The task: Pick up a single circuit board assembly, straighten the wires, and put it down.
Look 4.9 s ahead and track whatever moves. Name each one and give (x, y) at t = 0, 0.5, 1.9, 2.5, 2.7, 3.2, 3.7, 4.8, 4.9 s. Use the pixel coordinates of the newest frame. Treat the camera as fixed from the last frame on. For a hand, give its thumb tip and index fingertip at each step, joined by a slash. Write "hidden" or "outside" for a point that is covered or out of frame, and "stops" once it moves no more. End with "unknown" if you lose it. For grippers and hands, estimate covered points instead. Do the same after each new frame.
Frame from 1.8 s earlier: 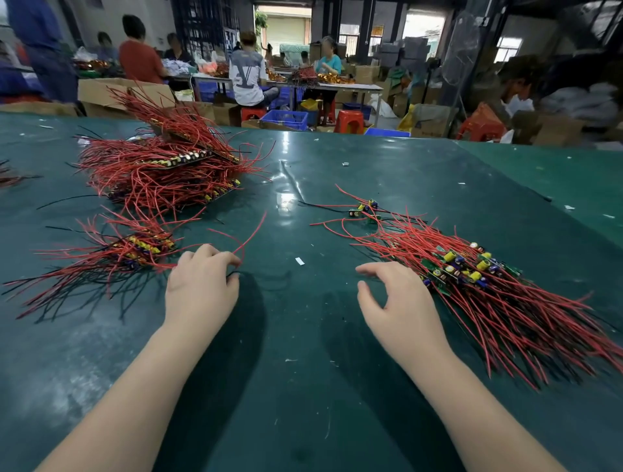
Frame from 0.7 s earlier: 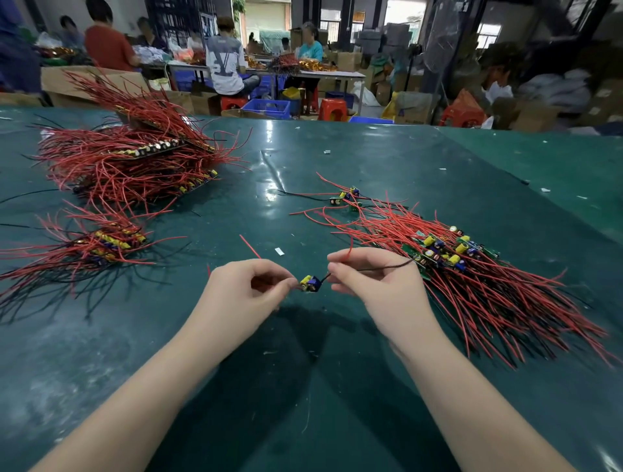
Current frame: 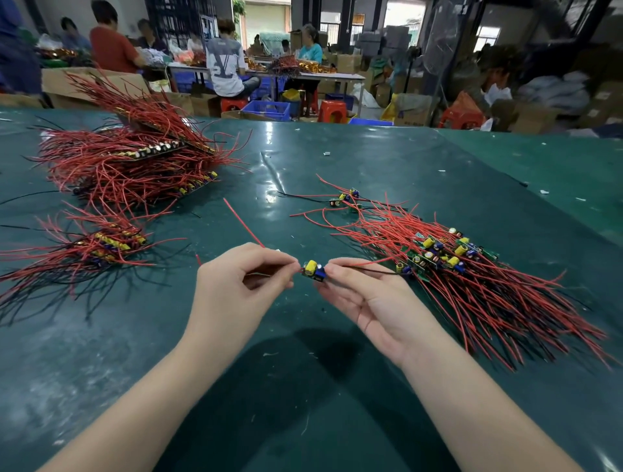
single circuit board with red and black wires: (313, 271) (308, 277) (300, 266) (287, 259) (279, 252) (273, 249) stops
left hand: (293, 269)/(298, 265) (310, 283)/(313, 276) (295, 269)/(305, 260) (278, 259)/(287, 254) (269, 254)/(279, 248) (264, 249)/(272, 244) (267, 250)/(272, 243) (259, 249)/(268, 244) (261, 249)/(272, 247)
right hand: (326, 274)/(328, 266) (317, 277)/(320, 269) (330, 266)/(326, 259) (344, 256)/(333, 250) (354, 251)/(351, 244) (359, 247)/(360, 244) (361, 252)/(368, 247) (375, 234)/(374, 232) (381, 233)/(375, 230)

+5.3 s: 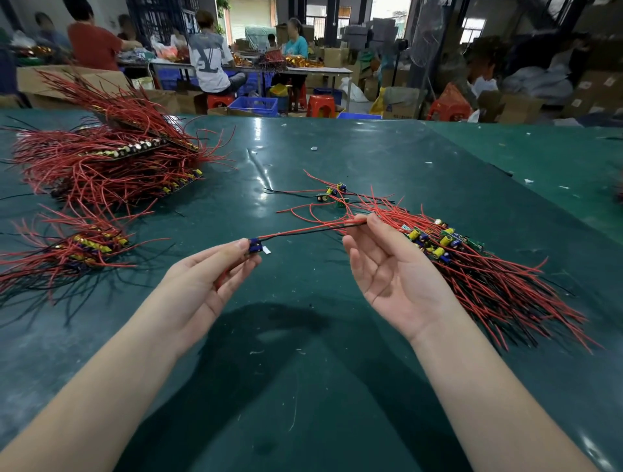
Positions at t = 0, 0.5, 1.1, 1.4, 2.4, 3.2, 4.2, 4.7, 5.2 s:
single circuit board with red and black wires: (253, 246) (256, 247) (258, 248) (260, 250) (250, 238) (250, 245) (298, 265) (301, 265) (336, 235)
left hand: (241, 245)/(253, 244) (244, 247)/(256, 243) (247, 249)/(258, 244) (248, 250)/(260, 247) (246, 241)/(247, 228) (240, 246)/(250, 243) (278, 274)/(286, 289) (282, 269)/(296, 284) (267, 244)/(252, 226)
right hand: (366, 217)/(357, 218) (367, 219)/(361, 220) (359, 230)/(355, 226) (350, 244)/(349, 239) (357, 240)/(356, 236) (364, 225)/(353, 212) (299, 275)/(297, 261) (308, 269)/(291, 263) (338, 239)/(330, 236)

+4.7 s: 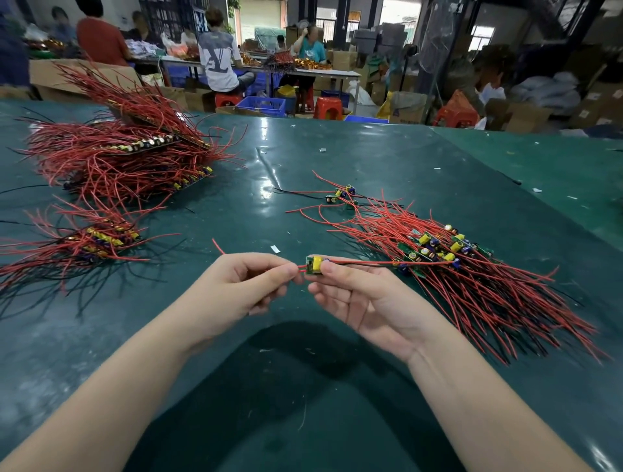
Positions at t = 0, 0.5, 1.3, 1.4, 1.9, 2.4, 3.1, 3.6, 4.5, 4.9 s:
single circuit board with red and black wires: (314, 265) (350, 236) (305, 262) (305, 264) (301, 265) (303, 264) (310, 266) (303, 272) (324, 263) (326, 263)
left hand: (296, 268)/(309, 283) (282, 243)/(267, 224) (271, 247)/(284, 244) (272, 247)/(282, 244) (274, 250)/(288, 242) (252, 229)/(268, 218) (216, 228)/(232, 227) (209, 229)/(219, 233) (215, 220)/(229, 227) (221, 228)/(228, 231)
right hand: (322, 269)/(306, 263) (352, 240)/(344, 237) (309, 268)/(299, 262) (309, 268)/(298, 263) (303, 274)/(290, 262) (305, 274)/(295, 264) (305, 274)/(302, 263) (302, 283)/(297, 268) (323, 269)/(317, 259) (324, 268)/(319, 260)

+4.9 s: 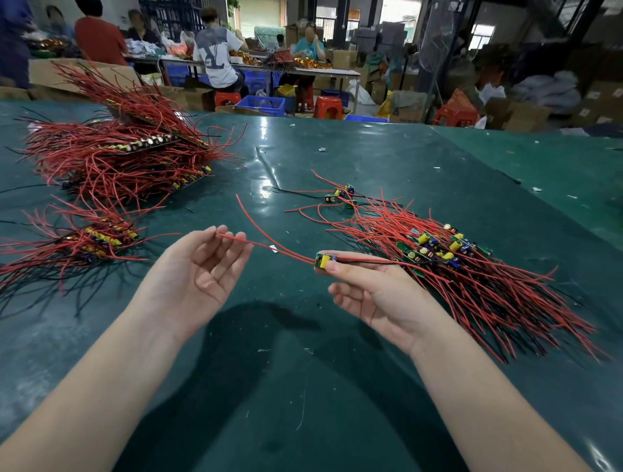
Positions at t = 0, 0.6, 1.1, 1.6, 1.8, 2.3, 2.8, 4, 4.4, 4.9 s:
left hand: (219, 227)/(226, 230) (204, 220)/(244, 233) (240, 236)/(247, 226) (252, 235)/(266, 225) (247, 224)/(273, 228) (246, 227)/(259, 214) (223, 223)/(231, 226) (211, 214)/(216, 212) (196, 221)/(233, 228) (252, 247)/(262, 254)

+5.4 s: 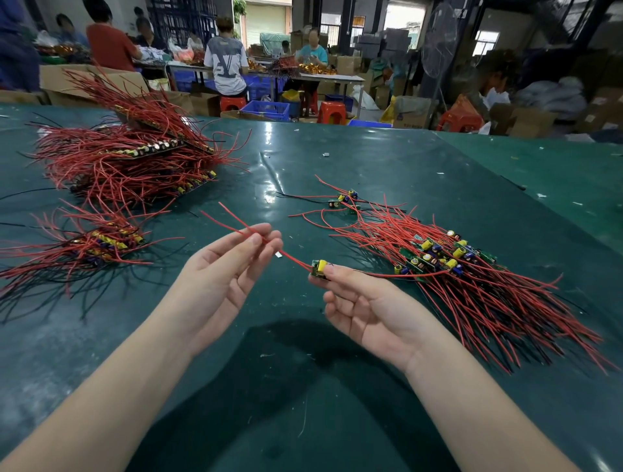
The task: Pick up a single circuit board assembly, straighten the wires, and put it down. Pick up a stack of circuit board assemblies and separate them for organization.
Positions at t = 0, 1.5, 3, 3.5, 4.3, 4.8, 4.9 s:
single circuit board with red and black wires: (319, 268) (422, 241) hidden hidden hidden hidden hidden
small stack of wired circuit boards: (106, 242) (106, 242) (106, 242) (102, 247) (215, 296) (238, 291) (239, 290)
left hand: (256, 243)/(271, 232) (250, 236)/(285, 246) (210, 235)/(225, 233) (137, 264)/(149, 249) (304, 272)/(321, 253) (269, 278)/(262, 282) (276, 285)/(263, 282)
right hand: (325, 271)/(314, 271) (425, 241)/(427, 241) (430, 234)/(423, 236) (400, 235)/(394, 242) (372, 247)/(365, 253) (366, 254)/(357, 260) (363, 254)/(356, 260)

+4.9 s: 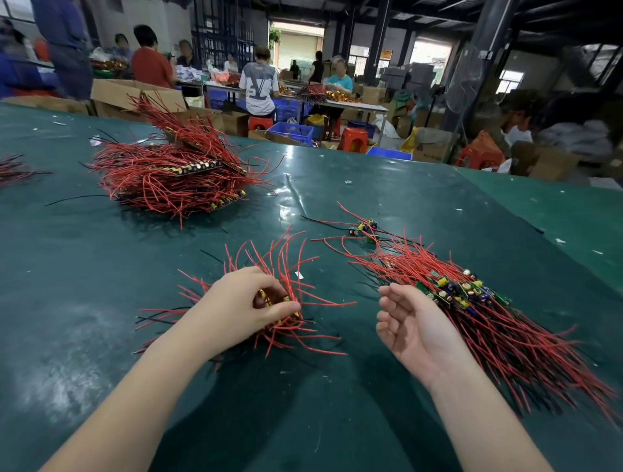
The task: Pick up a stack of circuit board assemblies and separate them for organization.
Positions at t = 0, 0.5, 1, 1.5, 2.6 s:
small stack of wired circuit boards: (268, 308) (287, 301) (320, 334) (320, 331) (342, 283)
left hand: (302, 307)/(288, 302) (290, 280)/(293, 282) (333, 307)/(335, 315) (331, 307)/(334, 312) (306, 276)/(287, 251)
right hand: (384, 285)/(377, 291) (357, 297)/(343, 299) (334, 316)/(320, 315) (337, 335)/(317, 300) (371, 301)/(362, 290)

